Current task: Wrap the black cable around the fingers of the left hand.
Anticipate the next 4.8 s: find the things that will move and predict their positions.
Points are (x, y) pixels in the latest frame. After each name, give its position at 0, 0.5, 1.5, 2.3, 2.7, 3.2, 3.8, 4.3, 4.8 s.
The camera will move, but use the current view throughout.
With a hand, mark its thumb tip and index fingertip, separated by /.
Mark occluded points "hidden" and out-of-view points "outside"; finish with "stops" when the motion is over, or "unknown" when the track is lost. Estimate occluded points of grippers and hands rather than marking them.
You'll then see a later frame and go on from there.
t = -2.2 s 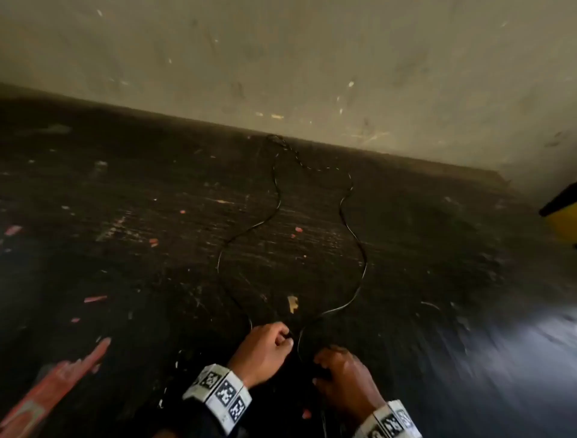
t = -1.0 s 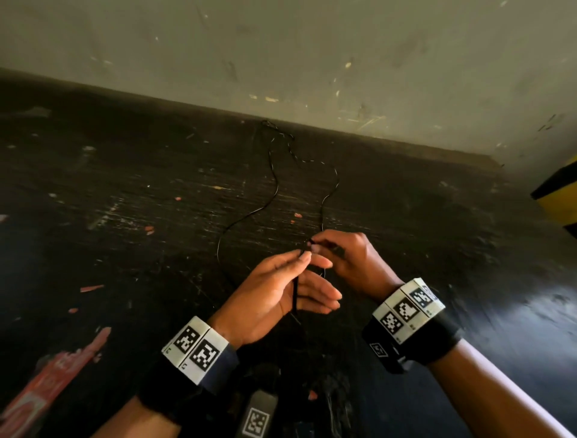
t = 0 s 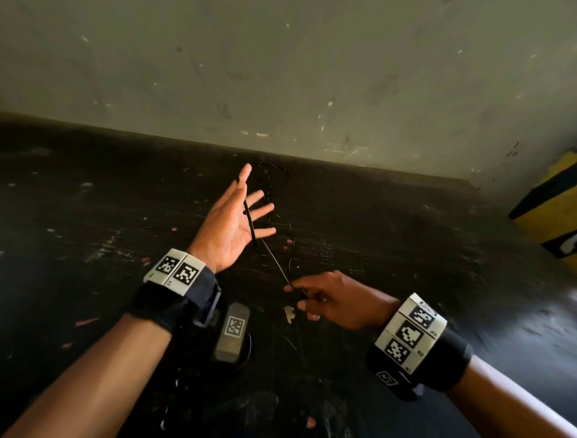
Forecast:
black cable: (261, 233) (268, 236) (289, 225) (274, 202) (262, 215) (287, 236) (258, 189) (264, 222) (284, 230)
left hand: (246, 182)/(251, 165) (263, 211)/(269, 192) (293, 218)/(314, 199) (273, 152)/(289, 133) (265, 171)/(269, 151) (295, 218)/(318, 201) (251, 141)/(269, 120) (271, 187)/(275, 163) (293, 209)/(323, 193)
right hand: (298, 301)/(280, 287) (333, 243)/(330, 239) (310, 161)/(317, 170) (299, 231)/(292, 242) (287, 262)/(281, 264) (315, 171)/(327, 168) (273, 243)/(265, 242) (295, 250)/(286, 245) (324, 161)/(350, 160)

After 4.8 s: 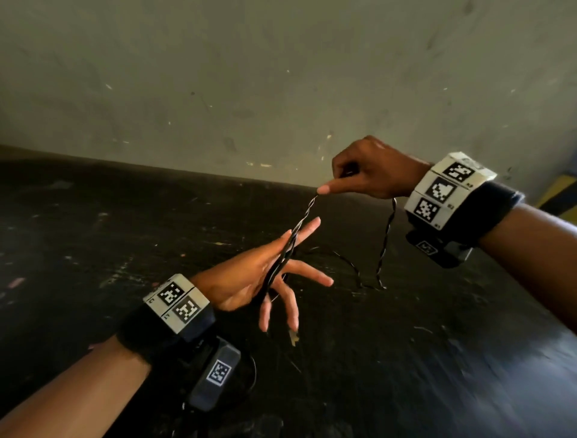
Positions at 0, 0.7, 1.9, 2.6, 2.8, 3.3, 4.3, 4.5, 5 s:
black cable: (287, 253) (269, 206) (274, 223) (265, 228) (280, 244) (285, 253) (275, 225) (283, 241) (283, 255)
left hand: (293, 231)/(320, 217) (262, 162)/(271, 143) (276, 187)/(303, 169) (269, 193)/(272, 173) (288, 215)/(293, 193) (293, 221)/(312, 201) (279, 197)/(281, 173) (288, 220)/(293, 214) (289, 225)/(310, 197)
right hand: (319, 190)/(342, 188) (274, 284)/(263, 269) (301, 211)/(300, 229) (295, 258)/(291, 258) (312, 231)/(312, 226) (315, 188)/(330, 194) (283, 261)/(281, 261) (298, 223)/(304, 222) (301, 182)/(318, 187)

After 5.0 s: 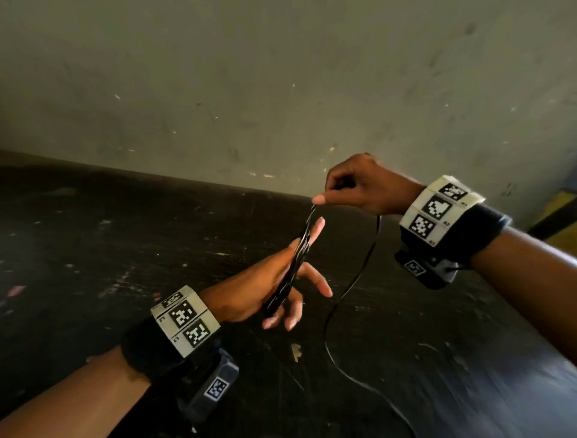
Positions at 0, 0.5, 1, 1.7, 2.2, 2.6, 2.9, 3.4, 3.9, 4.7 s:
black cable: (292, 271) (273, 210) (281, 260) (276, 226) (266, 216) (281, 250) (282, 271) (267, 242) (252, 219) (268, 248)
left hand: (300, 241)/(320, 214) (271, 169)/(276, 152) (287, 234)/(296, 214) (272, 187)/(292, 168) (262, 178)/(268, 161) (292, 224)/(297, 204) (297, 238)/(318, 266) (273, 207)/(307, 196) (245, 188)/(268, 171) (261, 216)/(274, 228)
right hand: (311, 198)/(327, 203) (271, 284)/(264, 277) (310, 240)/(312, 241) (302, 234)/(295, 245) (267, 287)/(258, 282) (290, 257)/(282, 259) (310, 212)/(312, 213) (298, 225)/(295, 242) (281, 253)/(261, 258) (277, 296)/(273, 286)

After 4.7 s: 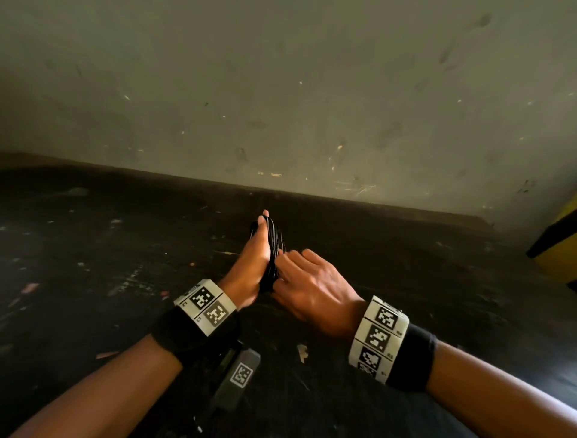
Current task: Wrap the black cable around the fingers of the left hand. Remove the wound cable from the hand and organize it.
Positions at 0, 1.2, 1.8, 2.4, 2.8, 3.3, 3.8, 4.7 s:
black cable: (273, 248) (269, 303) (224, 371) outside outside outside (256, 423) (282, 357)
black cable tie strap: hidden hidden hidden hidden (198, 423) (206, 390) (272, 351) (281, 344)
left hand: (266, 216)/(280, 228) (272, 258)/(291, 274) (211, 316)/(220, 329) (132, 420)/(139, 437) (119, 425)/(127, 430) (197, 375)/(196, 398) (263, 361)/(265, 377) (268, 300)/(267, 308)
right hand: (282, 298)/(278, 288) (269, 281)/(275, 283) (217, 336)/(219, 328) (177, 411)/(180, 416) (199, 418)/(196, 413) (206, 385)/(201, 391) (281, 340)/(277, 351) (290, 348)/(291, 341)

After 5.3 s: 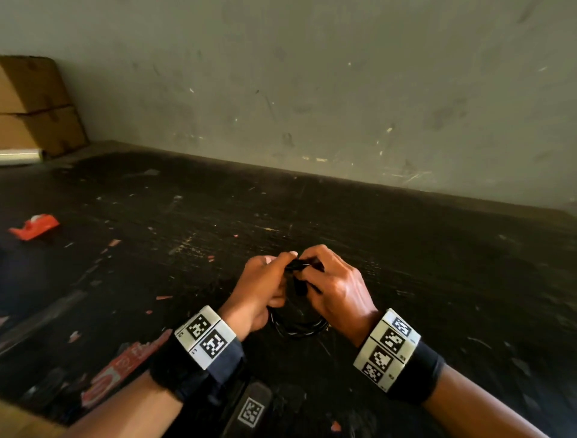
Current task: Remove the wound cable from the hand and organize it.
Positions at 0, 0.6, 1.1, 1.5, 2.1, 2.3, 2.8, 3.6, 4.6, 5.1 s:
black cable: (298, 301) (306, 306) (320, 318) (307, 325) (257, 309) (210, 334) (151, 388) (256, 337) (268, 296) (260, 296)
black cable tie strap: (298, 274) (304, 259) (316, 267) (318, 276) (290, 298) (243, 330) hidden hidden (296, 322) (267, 332)
black cable tie strap: hidden hidden hidden hidden hidden hidden hidden (278, 293) (280, 275) (263, 261)
left hand: (294, 252)/(296, 265) (301, 258)/(305, 270) (314, 263)/(311, 281) (310, 266)/(309, 292) (240, 292)/(241, 300) (187, 300)/(195, 319) (147, 336)/(162, 327) (265, 289)/(263, 306) (271, 244)/(269, 264) (253, 248)/(255, 258)
right hand: (304, 280)/(299, 280) (312, 294)/(303, 283) (315, 280)/(311, 272) (314, 287)/(315, 264) (290, 295)/(288, 287) (246, 323)/(246, 318) (219, 381)/(224, 383) (277, 284)/(278, 289) (277, 286)/(271, 280) (274, 286)/(267, 279)

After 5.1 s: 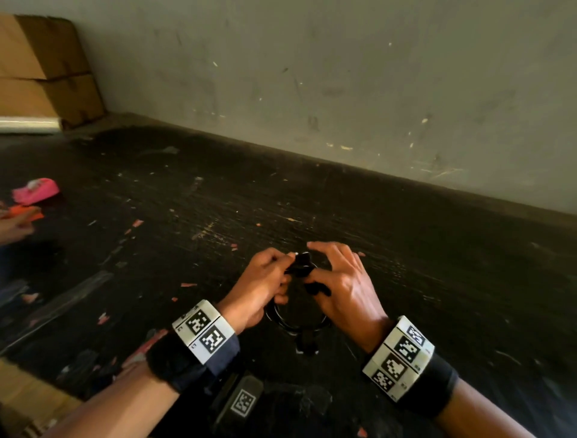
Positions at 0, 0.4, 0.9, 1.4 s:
black cable: (299, 303) (303, 301) (309, 306) (339, 300)
black cable tie strap: (307, 342) (311, 343) (306, 349) (310, 313)
black cable tie strap: (303, 266) (307, 260) (317, 262) (371, 285)
left hand: (294, 252)/(295, 262) (299, 255)/(309, 266) (308, 260)/(308, 276) (324, 293)/(323, 299)
right hand: (313, 293)/(307, 286) (313, 291)/(302, 280) (316, 271)/(314, 264) (366, 281)/(372, 270)

